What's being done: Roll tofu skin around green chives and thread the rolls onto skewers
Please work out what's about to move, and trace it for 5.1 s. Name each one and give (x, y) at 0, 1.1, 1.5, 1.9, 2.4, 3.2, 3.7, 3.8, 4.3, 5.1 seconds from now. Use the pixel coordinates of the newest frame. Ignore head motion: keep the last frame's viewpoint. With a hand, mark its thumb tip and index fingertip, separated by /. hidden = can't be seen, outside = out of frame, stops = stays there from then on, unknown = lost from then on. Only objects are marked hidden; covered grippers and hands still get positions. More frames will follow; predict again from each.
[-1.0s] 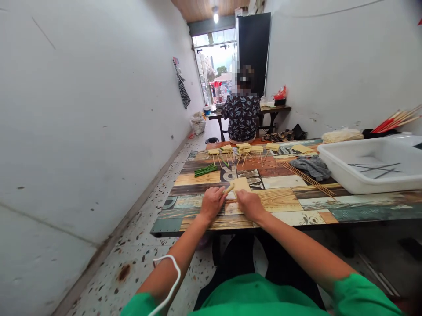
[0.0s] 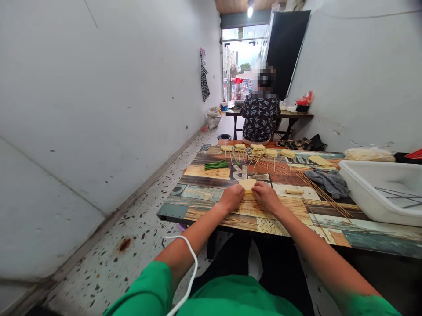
tofu skin sheet: (247, 186) (225, 200) (227, 201) (227, 201) (228, 205) (228, 205) (228, 205) (228, 205) (228, 205) (229, 199)
small bunch of green chives: hidden hidden (215, 163) (217, 162) (220, 176) (226, 182) (230, 188) (232, 188) (232, 206) (230, 207)
left hand: (244, 191)/(243, 194) (224, 217)/(227, 213) (224, 218)/(227, 214) (225, 218)/(230, 210) (215, 177)/(218, 175) (223, 184)/(227, 187) (229, 190)/(236, 185) (231, 193)/(237, 186) (231, 208)/(233, 205) (227, 208)/(229, 212)
right hand: (253, 190)/(250, 190) (220, 166)/(219, 168) (219, 162)/(220, 163) (219, 166)/(222, 171) (224, 177)/(226, 181) (228, 187)/(228, 190) (230, 184)/(233, 188) (232, 188)/(234, 192) (234, 206)/(236, 208) (232, 209)/(231, 214)

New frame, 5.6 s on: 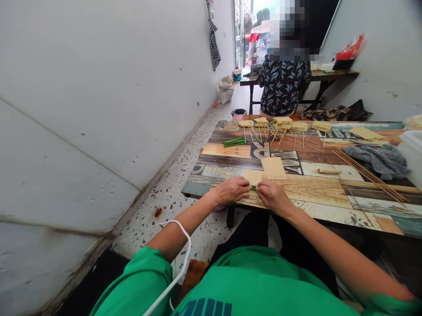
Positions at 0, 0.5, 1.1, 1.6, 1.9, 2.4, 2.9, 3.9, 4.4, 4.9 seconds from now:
left hand: (250, 197)/(251, 193) (252, 195)/(251, 194) (246, 187)/(253, 188) (252, 190)/(251, 190) (252, 191)/(250, 190) (251, 188)/(248, 191) (249, 184)/(251, 184) (251, 187)/(250, 187) (249, 185)/(247, 187) (247, 180)/(248, 182)
right hand: (256, 190)/(256, 197) (255, 189)/(257, 196) (259, 185)/(261, 192) (258, 186)/(258, 187) (253, 191)/(255, 191) (253, 188)/(256, 192) (255, 186)/(254, 190) (252, 187)/(254, 189) (253, 183)/(254, 187) (252, 184)/(254, 185)

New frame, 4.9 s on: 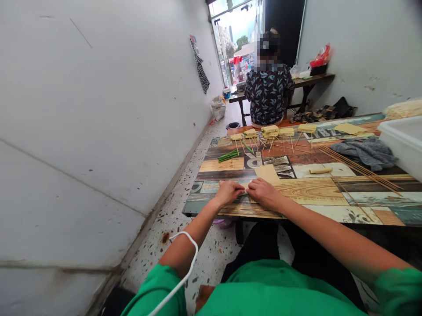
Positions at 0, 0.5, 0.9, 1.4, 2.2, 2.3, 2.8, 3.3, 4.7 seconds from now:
tofu skin roll: (320, 170) (320, 170) (320, 170) (320, 170) (283, 189) (268, 199) (263, 202) (260, 199) (249, 186)
bamboo skewer: (332, 180) (332, 180) (332, 180) (332, 180) (294, 197) (280, 204) (272, 205) (270, 203) (256, 190)
left hand: (243, 191)/(245, 193) (245, 189)/(245, 193) (245, 186)/(246, 189) (246, 186)/(246, 188) stops
right hand: (248, 194)/(250, 195) (249, 192)/(250, 191) (249, 183)/(248, 184) (256, 185)/(256, 183) (305, 203)/(302, 204) (291, 210)/(289, 212) (282, 213)/(276, 209) (279, 211)/(275, 210) (265, 195)/(263, 195)

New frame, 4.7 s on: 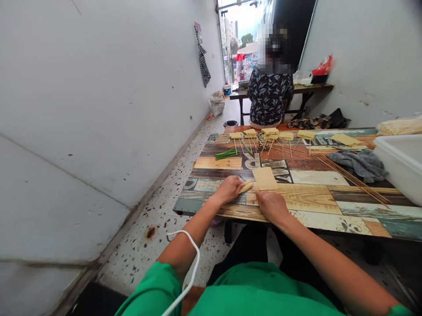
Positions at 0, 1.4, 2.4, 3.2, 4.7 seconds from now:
tofu skin roll: (247, 188) (319, 181) stops
bamboo skewer: (254, 192) (330, 191) stops
tofu skin sheet: (247, 183) (316, 178) stops
tofu skin sheet: (264, 178) (249, 189) (244, 192) (242, 192) (253, 201)
small bunch of green chives: hidden hidden (226, 153) (228, 153) (254, 182)
left hand: (245, 185)/(242, 192) (243, 201)/(242, 203) (245, 210)/(244, 204) (236, 195)/(241, 188) (249, 187)/(257, 182)
right hand: (261, 198)/(259, 198) (251, 208)/(248, 198) (230, 154)/(232, 154) (233, 153)/(232, 154) (251, 186)/(253, 185)

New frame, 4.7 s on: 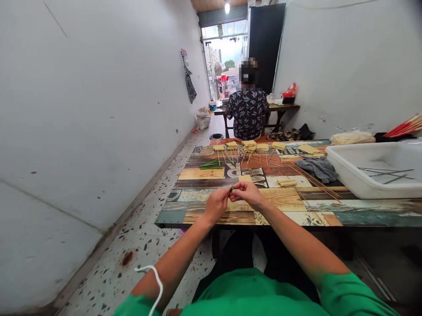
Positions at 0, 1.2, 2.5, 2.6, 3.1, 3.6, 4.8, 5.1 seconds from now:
tofu skin sheet: (232, 205) (228, 196) (227, 197) stops
small bunch of green chives: (233, 188) (231, 203) (230, 205) (230, 205) hidden hidden hidden hidden
left hand: (229, 193)/(235, 188) (228, 205)/(231, 206) (230, 210)/(228, 212) (230, 211)/(229, 211) (225, 205)/(229, 203) (229, 205)/(228, 207) (225, 202)/(228, 205) (226, 203)/(226, 207)
right hand: (229, 191)/(232, 190) (234, 204)/(235, 211) (233, 207)/(236, 212) (232, 207)/(235, 211) (233, 200)/(234, 205) (232, 200)/(233, 201) (230, 205)/(231, 205) (229, 204)/(233, 206)

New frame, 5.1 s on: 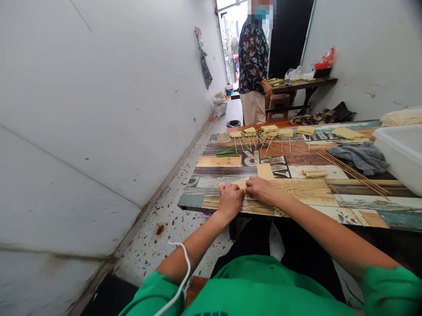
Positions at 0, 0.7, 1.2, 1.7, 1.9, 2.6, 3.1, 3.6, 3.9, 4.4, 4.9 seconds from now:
tofu skin roll: (316, 175) (316, 175) (316, 175) (316, 175) (316, 175) (316, 176) (261, 190) (252, 194) (251, 193) (250, 192) (246, 189)
bamboo skewer: (327, 183) (327, 183) (327, 183) (327, 183) (327, 183) (328, 184) (272, 196) (262, 198) (261, 197) (259, 196) (254, 193)
tofu skin sheet: (314, 171) (314, 171) (314, 171) (314, 171) (314, 171) (313, 173) (256, 188) (249, 191) (248, 190) (247, 189) (243, 187)
left hand: (243, 192)/(243, 196) (240, 189)/(240, 193) (240, 189)/(238, 190) (238, 186)/(239, 185) (239, 184)/(238, 186) (237, 181)/(237, 184) stops
right hand: (247, 193)/(250, 195) (244, 191)/(246, 191) (245, 191)/(241, 186) (243, 184)/(239, 177) (280, 182)/(277, 176) (337, 190)/(338, 195) (286, 203)/(282, 201) (274, 205)/(269, 201) (272, 204)/(268, 201) (270, 203)/(267, 200) (266, 199)/(263, 201)

